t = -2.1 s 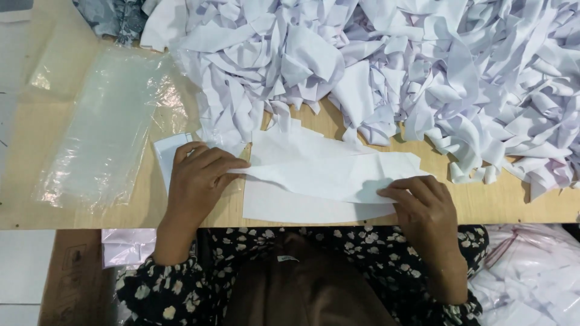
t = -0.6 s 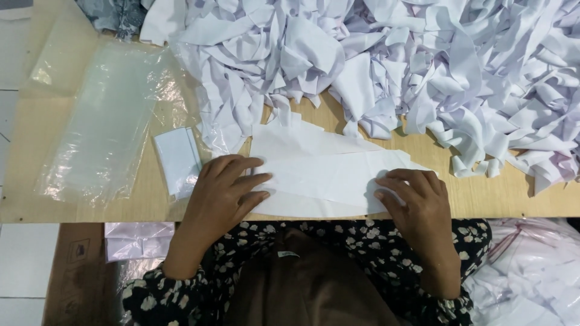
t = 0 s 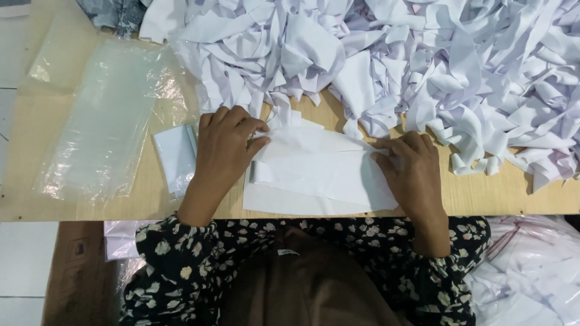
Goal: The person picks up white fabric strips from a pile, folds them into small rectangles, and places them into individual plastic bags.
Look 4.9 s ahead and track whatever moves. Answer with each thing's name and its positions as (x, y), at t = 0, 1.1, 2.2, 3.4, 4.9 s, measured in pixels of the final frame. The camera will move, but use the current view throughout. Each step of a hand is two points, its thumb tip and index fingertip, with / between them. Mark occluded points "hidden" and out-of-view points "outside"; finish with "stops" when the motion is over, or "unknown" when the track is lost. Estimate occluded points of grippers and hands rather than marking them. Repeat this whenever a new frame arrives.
white fabric piece with red edge: (322, 168) (321, 188) (341, 190) (303, 186) (289, 191)
left hand: (264, 138)/(262, 129) (260, 188)/(263, 183) (310, 219)/(300, 167) (358, 222)/(333, 146) (261, 168)/(260, 160)
right hand: (379, 153)/(379, 145) (376, 189)/(377, 182) (381, 206)/(395, 168) (335, 176)/(328, 166) (326, 184)/(338, 172)

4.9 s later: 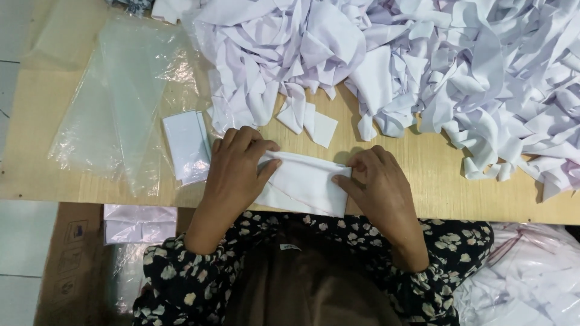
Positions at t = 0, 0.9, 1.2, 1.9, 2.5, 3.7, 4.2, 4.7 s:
white fabric piece with red edge: (304, 184) (336, 169) (336, 168) (341, 164) (341, 165) (331, 168) (321, 151) (265, 151)
left hand: (273, 159)/(273, 150) (294, 190)/(296, 162) (311, 210)/(308, 169) (321, 173)/(321, 145) (330, 201)/(330, 175) (332, 176)/(340, 147) (316, 169)/(310, 161) (270, 181)/(234, 146)
right hand: (338, 179)/(352, 168) (285, 218)/(300, 182) (304, 202)/(308, 198) (337, 184)/(347, 160) (333, 189)/(334, 186) (343, 163)/(345, 157) (317, 179)/(318, 158) (274, 161)/(274, 152)

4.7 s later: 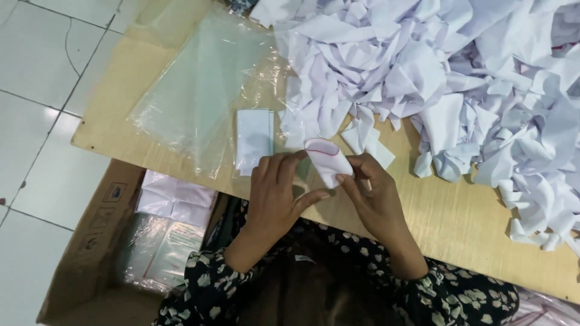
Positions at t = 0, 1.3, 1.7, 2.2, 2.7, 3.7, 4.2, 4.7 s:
white fabric piece with red edge: (329, 162) (380, 195) (418, 214) (396, 209) (441, 211) (452, 236) (377, 216) (322, 197)
clear plastic bag holding folded fabric: (270, 118) (329, 174) (351, 177) (351, 177) (351, 177) (353, 180) (345, 185) (329, 184)
left hand: (329, 191)/(303, 150) (334, 211)/(335, 186) (371, 238)/(373, 179) (386, 212)/(394, 202) (410, 223)/(400, 183) (410, 227)/(406, 224) (417, 242)/(409, 238) (402, 251)/(404, 242)
right hand: (336, 173)/(336, 165) (385, 208)/(389, 200) (421, 231)/(409, 217) (401, 217)/(406, 212) (432, 228)/(442, 215) (443, 254)/(452, 236) (388, 232)/(392, 216) (371, 232)/(372, 227)

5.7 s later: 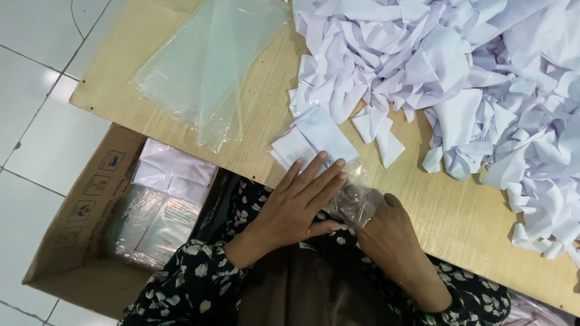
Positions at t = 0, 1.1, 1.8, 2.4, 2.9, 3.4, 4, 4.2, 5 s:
white fabric piece with red edge: (299, 154) (308, 167) (260, 107) (257, 103) stops
clear plastic bag holding folded fabric: (326, 168) (355, 176) (305, 103) stops
long white fabric strip: (458, 122) (458, 122) (458, 122) (465, 133) (448, 210) (454, 224) (394, 203) stops
left hand: (346, 226)/(347, 174) (372, 235)/(367, 171) (331, 161)/(322, 101) (350, 166)/(353, 119) (426, 211)/(433, 188) (445, 225)/(448, 206) (339, 162)/(346, 142) (334, 169)/(343, 149) (335, 162)/(336, 150)
right hand: (367, 212)/(356, 214) (404, 229)/(408, 225) (407, 174)/(427, 150) (474, 163)/(485, 147) (474, 213)/(473, 203) (466, 210)/(477, 202) (464, 225)/(485, 211) (462, 225)/(484, 210) (466, 214)/(467, 203)

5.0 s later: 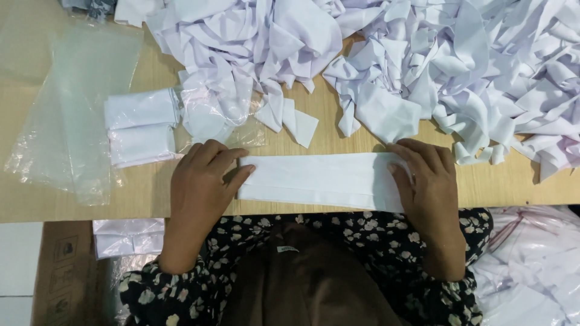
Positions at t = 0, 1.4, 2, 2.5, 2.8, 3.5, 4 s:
long white fabric strip: (322, 180) (312, 180) (311, 179) (316, 182) (333, 182) (345, 187) (351, 189)
left hand: (250, 166)/(244, 154) (232, 163)/(231, 154) (231, 164)/(231, 154) (232, 168)/(233, 150) (273, 168)/(273, 141) (320, 172)/(329, 155) (322, 182)/(328, 166)
right hand: (394, 161)/(390, 150) (348, 186)/(348, 182) (346, 187)/(350, 187) (275, 207)/(282, 170) (284, 232)/(303, 153) (370, 178)/(376, 155) (371, 173)/(382, 157)

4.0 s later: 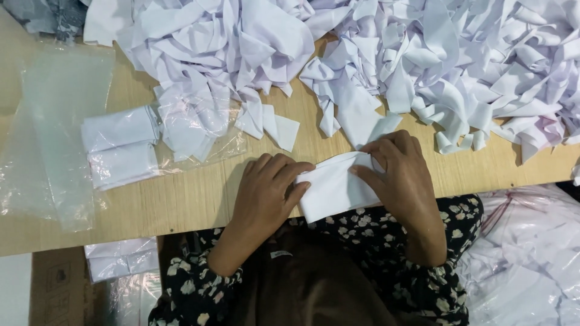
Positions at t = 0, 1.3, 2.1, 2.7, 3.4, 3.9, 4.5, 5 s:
long white fabric strip: (337, 186) (318, 182) (309, 178) (310, 181) (310, 175) (304, 184) (307, 184) (306, 178)
left hand: (307, 182)/(311, 166) (285, 188)/(293, 180) (271, 201)/(283, 194) (288, 213)/(297, 202) (298, 195)/(299, 169) (295, 182)/(289, 154) (292, 190)/(292, 169) (298, 191)/(294, 176)
right hand: (355, 168)/(365, 151) (325, 153)/(327, 147) (305, 132)/(299, 120) (300, 140)/(297, 137) (302, 141)/(299, 133) (304, 159)/(298, 158) (305, 183)/(304, 174) (307, 162)/(305, 130)

